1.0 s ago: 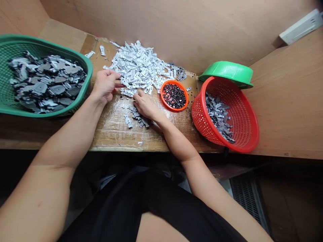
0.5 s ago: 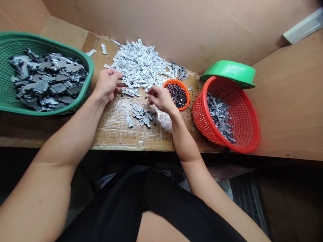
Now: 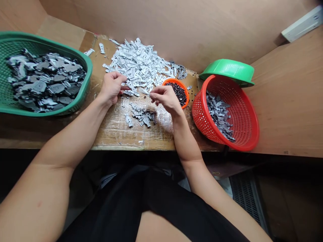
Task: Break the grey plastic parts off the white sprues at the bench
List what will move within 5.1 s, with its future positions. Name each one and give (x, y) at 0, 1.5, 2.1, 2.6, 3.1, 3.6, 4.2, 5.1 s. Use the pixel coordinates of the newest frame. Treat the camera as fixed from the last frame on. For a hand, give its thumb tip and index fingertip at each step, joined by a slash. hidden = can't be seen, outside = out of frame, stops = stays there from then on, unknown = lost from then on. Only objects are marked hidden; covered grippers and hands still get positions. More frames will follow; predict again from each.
grey plastic part: (127, 92) (136, 92) (135, 92) (137, 92) (141, 97) (144, 94) (147, 94) (142, 95)
white slotted strip: (145, 92) (138, 91) (137, 90) (138, 91) hidden hidden hidden hidden
left hand: (131, 79)/(123, 79) (136, 87)/(130, 85) (138, 87)/(130, 85) (143, 93)/(136, 87) (145, 95)/(138, 99) (145, 100)/(141, 102) (145, 98)/(139, 103) (144, 95)/(141, 97)
right hand: (148, 95)/(151, 97) (136, 91)/(143, 94) (132, 90)/(141, 96) (131, 93)/(141, 97) (142, 96)/(141, 99) (142, 97)/(141, 91) (145, 96)/(144, 95) (136, 98)/(142, 100)

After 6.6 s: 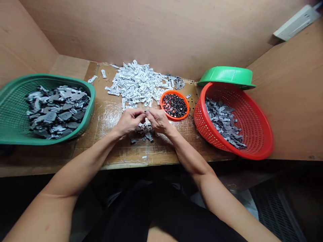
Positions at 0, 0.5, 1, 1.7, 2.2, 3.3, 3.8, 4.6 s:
grey plastic part: (146, 113) (73, 82) hidden hidden hidden hidden hidden hidden
left hand: (147, 117)/(143, 123) (87, 88)/(86, 86) (137, 115)/(140, 113) (139, 108)/(133, 109) (140, 110)/(137, 109) (141, 111)/(137, 111) (141, 109)/(136, 110) (140, 108)/(134, 108)
right hand: (143, 115)/(151, 119) (166, 102)/(166, 105) (170, 103)/(165, 105) (172, 106)/(169, 106) (160, 107)/(162, 108) (133, 115)/(147, 118) (138, 110)/(147, 116) (169, 105)/(167, 107)

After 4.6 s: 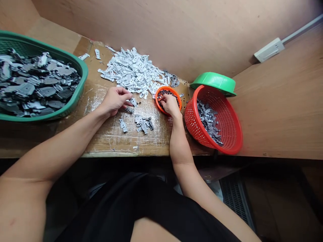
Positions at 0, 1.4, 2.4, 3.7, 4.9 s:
left hand: (136, 98)/(130, 97) (137, 103)/(133, 102) (140, 103)/(133, 102) (136, 100)/(130, 99) (135, 99)/(129, 98)
right hand: (163, 101)/(161, 102) (144, 103)/(144, 103) (137, 101)/(141, 106) (142, 106)/(142, 109) (135, 108)/(137, 108)

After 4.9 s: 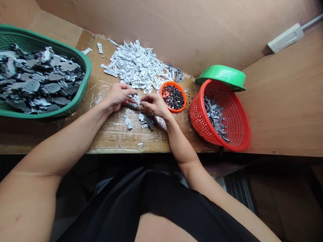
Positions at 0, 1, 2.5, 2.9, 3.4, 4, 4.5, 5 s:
grey plastic part: (136, 99) (133, 94) (135, 96) (139, 97) (140, 96) (142, 97) (144, 99) (143, 97)
white slotted strip: hidden (148, 93) (138, 98) (140, 95) hidden hidden hidden hidden
left hand: (138, 94)/(133, 93) (134, 89)/(128, 88) (143, 97)/(137, 94) (145, 94)/(136, 92) (143, 95)/(137, 97) (148, 100)/(139, 103) (146, 102)/(140, 104) (144, 103)/(144, 97)
right hand: (139, 103)/(141, 104) (150, 97)/(150, 98) (130, 96)/(140, 102) (134, 93)/(142, 98) (139, 93)/(142, 97) (143, 94)/(144, 97) (142, 92)/(146, 101) (142, 90)/(146, 99)

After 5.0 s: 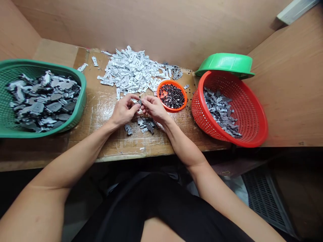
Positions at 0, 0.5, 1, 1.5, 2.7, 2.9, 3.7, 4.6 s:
grey plastic part: hidden hidden hidden hidden (141, 116) (142, 114) (136, 107) (139, 109)
left hand: (141, 108)/(140, 101) (141, 107)/(138, 100) (144, 106)/(139, 104) (142, 105)/(139, 111) (143, 122)/(142, 116) (142, 119)/(142, 115) (136, 102)/(135, 100) (138, 101)/(137, 99)
right hand: (136, 96)/(143, 104) (136, 99)/(143, 106) (136, 100)/(144, 105) (139, 97)/(145, 108) (171, 102)/(171, 101) (171, 112)/(172, 113) (139, 113)/(141, 108) (136, 113)/(145, 111)

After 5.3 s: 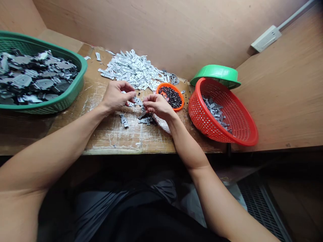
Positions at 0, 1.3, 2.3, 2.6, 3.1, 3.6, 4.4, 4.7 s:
left hand: (137, 94)/(136, 93) (140, 101)/(137, 99) (138, 101)/(137, 98) (138, 100)/(136, 97) (137, 99)/(135, 96) stops
right hand: (137, 104)/(144, 103) (157, 95)/(159, 95) (132, 100)/(139, 101) (131, 99)/(139, 100) (138, 93)/(142, 96) (125, 88)/(126, 84) (151, 98)/(154, 99) (144, 99)/(149, 100)

